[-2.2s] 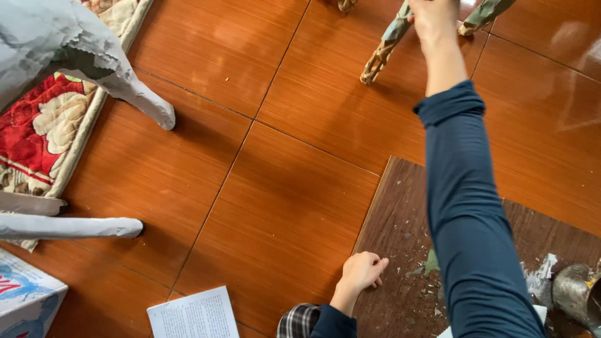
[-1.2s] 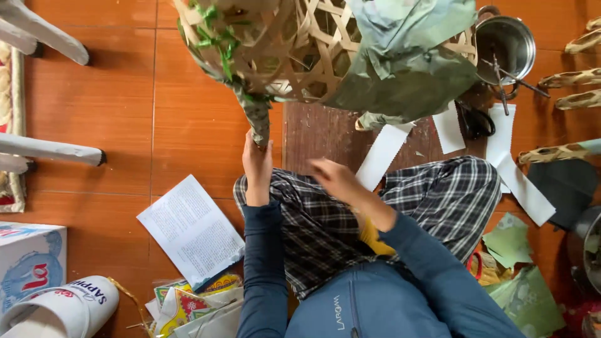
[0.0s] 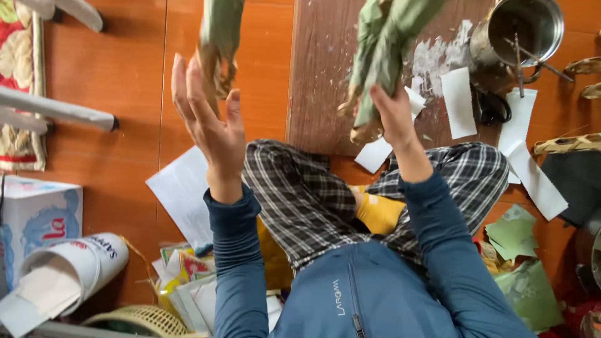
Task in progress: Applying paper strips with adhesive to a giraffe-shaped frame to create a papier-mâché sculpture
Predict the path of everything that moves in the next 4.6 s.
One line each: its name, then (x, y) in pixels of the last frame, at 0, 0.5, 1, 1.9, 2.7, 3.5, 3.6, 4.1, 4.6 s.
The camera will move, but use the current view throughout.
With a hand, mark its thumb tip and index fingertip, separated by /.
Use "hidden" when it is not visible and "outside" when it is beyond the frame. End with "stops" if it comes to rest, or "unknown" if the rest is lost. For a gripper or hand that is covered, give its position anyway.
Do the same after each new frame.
bamboo giraffe frame with green paper: (385, 38) (337, 43) (322, 2) stops
black paper sheet: (573, 183) (573, 183) (573, 183) (573, 183) (573, 183) (573, 183) (573, 183) (582, 189) (411, 166)
short white paper strip: (539, 181) (539, 181) (539, 181) (539, 181) (525, 190) (506, 223) stops
left hand: (238, 88)/(203, 66) (295, 181)/(293, 172) (340, 195)/(331, 198) (359, 205)/(355, 202) (356, 202)/(351, 198) (356, 199)/(350, 195) (354, 198)/(349, 194) (361, 194)/(355, 192) (378, 190)/(374, 167)
right hand: (366, 87)/(368, 77) (346, 59)/(339, 59) (395, 165)/(393, 168) (528, 235)/(533, 232) (526, 195)/(538, 188) (533, 207)/(540, 206) (544, 198)/(557, 195) (559, 214)/(564, 212) (388, 200)/(387, 194)

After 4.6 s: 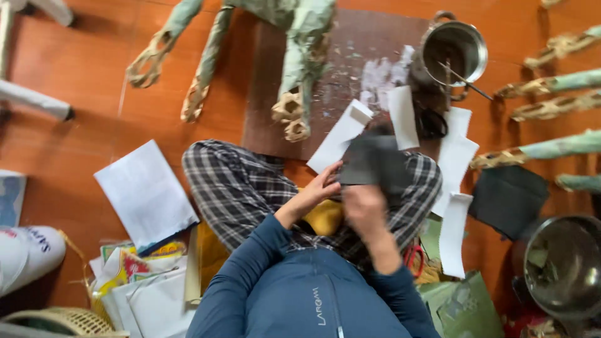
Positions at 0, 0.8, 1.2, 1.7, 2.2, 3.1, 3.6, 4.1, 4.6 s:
bamboo giraffe frame with green paper: (282, 11) (282, 11) (282, 11) (282, 11) (282, 11) (307, 6) outside stops
black paper sheet: (374, 164) (326, 185) (317, 169) (319, 178) (339, 191) (339, 191) (332, 177) (333, 170) (336, 165)
black paper sheet: hidden hidden (495, 190) (505, 202) stops
red-handled scissors: (415, 258) (415, 258) (415, 258) (429, 245) (411, 219) (327, 160) (424, 240) (419, 271) (395, 285)
left hand: (341, 185)/(340, 164) (307, 179)/(307, 168) (298, 171)/(298, 168) (312, 177)/(306, 174) (280, 127)/(275, 116) (290, 118)/(295, 112) (311, 186)/(303, 155) (316, 176)/(300, 156) (310, 181)/(311, 152)
right hand: (351, 195)/(351, 190) (345, 179)/(340, 170) (496, 219)/(506, 211) (429, 251)/(438, 237) (394, 213)/(403, 200) (325, 148)/(322, 158) (437, 245)/(438, 250) (423, 277)/(420, 258) (400, 212)/(404, 197)

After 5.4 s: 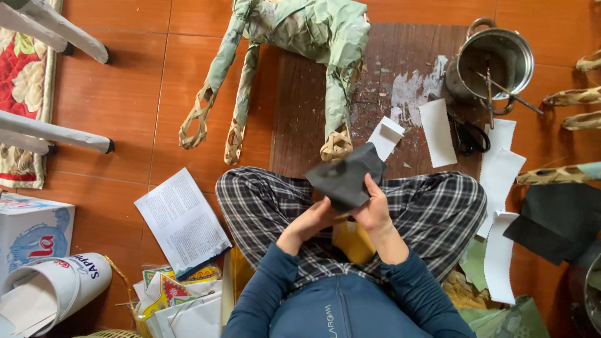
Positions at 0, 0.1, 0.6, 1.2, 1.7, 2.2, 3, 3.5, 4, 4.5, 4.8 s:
bamboo giraffe frame with green paper: (305, 26) (305, 26) (305, 26) (305, 26) (305, 26) (312, 34) (317, 39) (319, 34) (332, 29) (322, 22) (316, 26)
black paper sheet: (346, 177) (342, 177) (344, 182) (328, 154) (323, 153) (324, 159) (341, 174) (339, 172) (334, 168) (323, 164) (315, 161)
left hand: (328, 195)/(341, 195) (316, 178)/(334, 178) (315, 164)/(333, 164) (343, 167)/(328, 154) (337, 156)/(320, 146) (326, 147)/(310, 132) (347, 158)/(334, 134) (349, 159)/(338, 137) (337, 158)/(332, 139) (328, 152)/(329, 148) (321, 143)/(323, 146)
right hand: (369, 173)/(356, 170) (366, 172)/(353, 168) (391, 183)/(393, 159) (347, 142)/(356, 147) (339, 137)/(348, 143) (328, 144)/(336, 146) (374, 186)/(374, 173) (343, 168)/(352, 158) (340, 159)/(342, 158) (433, 167)/(428, 164) (479, 220)/(491, 206)

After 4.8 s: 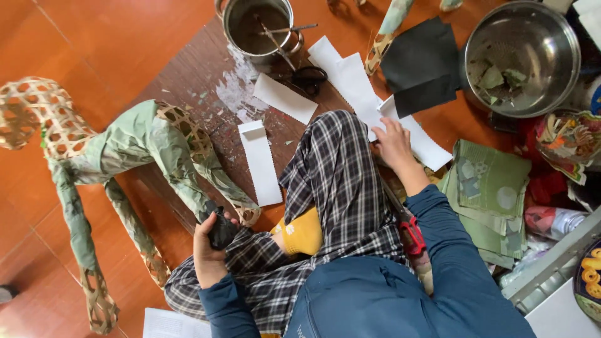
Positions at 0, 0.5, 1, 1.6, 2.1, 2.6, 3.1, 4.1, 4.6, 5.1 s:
black paper sheet: (220, 228) (222, 223) (208, 222) stops
long white paper strip: (358, 89) (359, 105) (351, 202) (351, 215) (365, 234) (306, 232) (298, 213) (246, 148) (223, 182) (228, 180)
left hand: (211, 212)/(217, 210) (209, 204)/(200, 199) (302, 239)/(293, 213) (243, 261)/(235, 242) (278, 242)/(277, 220) (261, 235)/(266, 218) (270, 233)/(270, 213) (209, 235)/(210, 230) (195, 223)/(201, 216) (197, 214)/(201, 212)
right hand: (377, 144)/(372, 129) (378, 126)/(377, 123) (300, 240)/(292, 232) (452, 185)/(446, 178) (289, 238)/(290, 231) (262, 209)/(279, 213) (242, 27)/(246, 28) (230, 185)/(211, 179) (211, 222)/(183, 217) (239, 188)/(248, 198)

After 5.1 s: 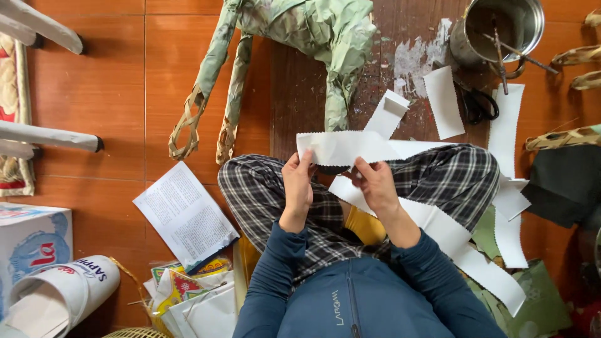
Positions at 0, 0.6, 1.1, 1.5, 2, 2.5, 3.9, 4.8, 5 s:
bamboo giraffe frame with green paper: (305, 21) (305, 21) (304, 27) (300, 31) (298, 32) (297, 33) (303, 29) (299, 37) (301, 36)
long white paper strip: (362, 147) (372, 146) (377, 146) (378, 152) (377, 148) (328, 150) (307, 142) (394, 137) (390, 133)
left hand: (310, 149)/(313, 150) (315, 156)/(324, 145) (350, 154)/(331, 137) (334, 145)/(331, 134) (333, 152)/(319, 131) (302, 155)/(314, 167) (297, 150)/(288, 141) (352, 152)/(326, 129) (349, 152)/(326, 135)
right hand: (358, 159)/(356, 172) (347, 152)/(350, 166) (356, 158)/(356, 180) (337, 147)/(352, 124) (344, 124)/(331, 128) (335, 124)/(329, 130) (333, 138)/(348, 120) (346, 141)/(345, 144) (346, 145)/(345, 156)

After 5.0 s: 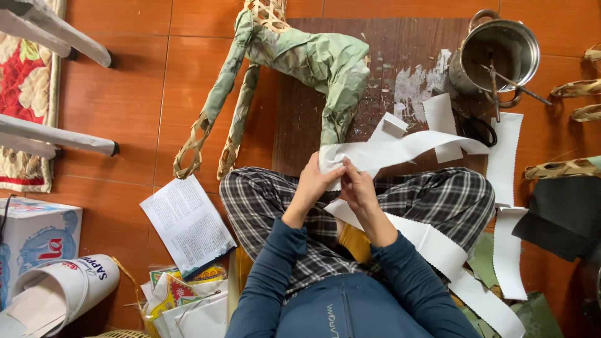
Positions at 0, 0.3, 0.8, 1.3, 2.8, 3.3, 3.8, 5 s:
bamboo giraffe frame with green paper: (310, 58) (311, 54) (309, 65) (306, 61) (308, 78) (305, 66) (311, 71) (316, 69)
black paper sheet: hidden hidden (337, 198) hidden (330, 204) (333, 211) stops
long white paper strip: (390, 152) (381, 151) (336, 164) (336, 144) (317, 160) (333, 185) (351, 148) (340, 179)
left hand: (349, 167)/(329, 151) (345, 172)/(328, 148) (348, 169)/(314, 134) (383, 144)/(394, 102) (345, 156)/(324, 138) (349, 123)/(345, 95) (348, 145)/(333, 133) (358, 156)/(331, 122)
right hand: (347, 161)/(346, 171) (337, 156)/(342, 146) (325, 151)/(332, 142) (338, 150)/(356, 131) (333, 130)/(327, 135) (333, 150)/(366, 130) (365, 142)/(369, 153) (342, 112)/(346, 121)

